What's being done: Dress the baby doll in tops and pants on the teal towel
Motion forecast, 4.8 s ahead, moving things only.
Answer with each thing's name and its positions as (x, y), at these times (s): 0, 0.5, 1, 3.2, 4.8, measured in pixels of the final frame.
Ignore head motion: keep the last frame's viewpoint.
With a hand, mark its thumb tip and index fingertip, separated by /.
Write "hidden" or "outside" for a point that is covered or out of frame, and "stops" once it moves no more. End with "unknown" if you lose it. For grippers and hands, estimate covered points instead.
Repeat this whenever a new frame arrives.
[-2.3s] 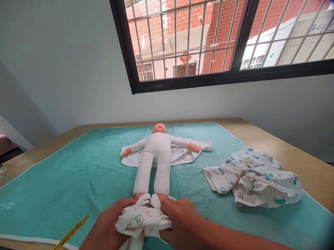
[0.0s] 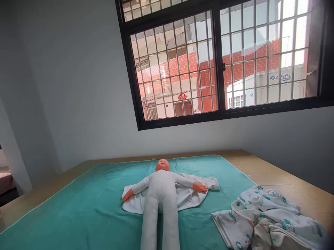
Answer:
baby doll: (161, 191) (161, 191) (161, 191) (161, 191) (75, 176)
white baby pants with small olive prints: hidden outside (128, 203) (47, 238) (67, 226)
right hand: (133, 201)/(126, 200) outside/(141, 236) (109, 184)/(125, 188) (161, 222)/(158, 227) (96, 170)/(100, 164)

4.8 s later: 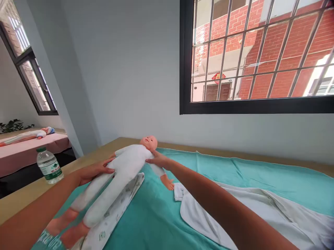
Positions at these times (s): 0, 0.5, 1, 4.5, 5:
white baby top: (261, 215) (261, 215) (222, 211) hidden hidden

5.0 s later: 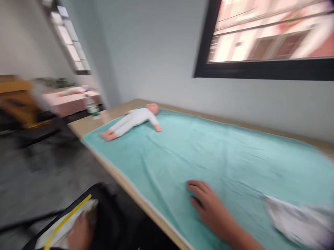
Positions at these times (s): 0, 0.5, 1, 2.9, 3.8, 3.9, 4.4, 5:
baby top with teal prints: (311, 229) (311, 229) (311, 229) outside outside hidden hidden hidden
right hand: (192, 197)/(185, 191) (192, 203)/(188, 193) outside outside outside unknown

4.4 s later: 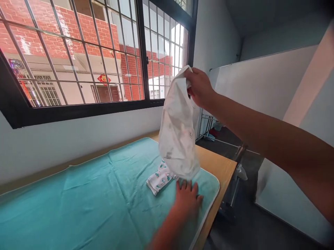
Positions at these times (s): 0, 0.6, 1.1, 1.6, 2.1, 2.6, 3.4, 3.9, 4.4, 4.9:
baby top with teal prints: (177, 132) (150, 150) (99, 164) (131, 238) outside outside (96, 191) (99, 196) (95, 198) (92, 199)
left hand: (203, 197)/(197, 184) (214, 208)/(205, 189) (42, 247)/(70, 223) (86, 248)/(72, 239) (89, 237)/(88, 223) outside/(55, 248) (38, 196)/(34, 197) (31, 230)/(35, 223) (29, 237)/(29, 230) (32, 235)/(35, 225)
right hand: (183, 68)/(186, 78) (149, 89)/(148, 96) (145, 122)/(142, 126) (197, 246)/(190, 241) (92, 225)/(62, 248) (115, 170)/(111, 170) (111, 151)/(116, 155) (137, 169)/(136, 170) (136, 170)/(134, 170) (115, 180)/(110, 176)

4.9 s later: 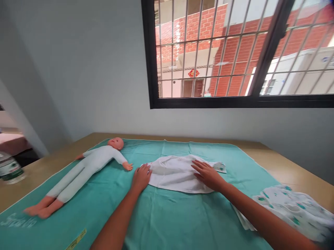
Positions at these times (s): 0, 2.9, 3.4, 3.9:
baby doll: (95, 160) (193, 175) (192, 177) (192, 179)
baby top with teal prints: (176, 174) (169, 174) (166, 178) (163, 176)
left hand: (150, 171)/(151, 166) (180, 206)/(177, 204) (157, 162)/(154, 164) (152, 159)/(150, 161)
right hand: (195, 173)/(191, 166) (204, 160)/(202, 158) unknown

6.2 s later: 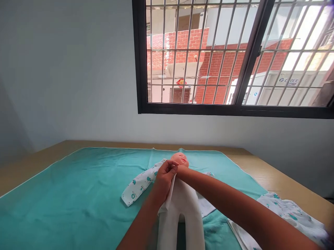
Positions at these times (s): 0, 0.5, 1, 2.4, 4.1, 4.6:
baby doll: hidden hidden (178, 200) (182, 204) hidden (193, 208)
baby top with teal prints: (151, 182) (151, 181) (159, 190) (206, 189) (217, 187) (201, 190)
left hand: (175, 165)/(176, 165) (153, 157)/(151, 156) (170, 166)/(170, 165) (193, 175)/(192, 174) unknown

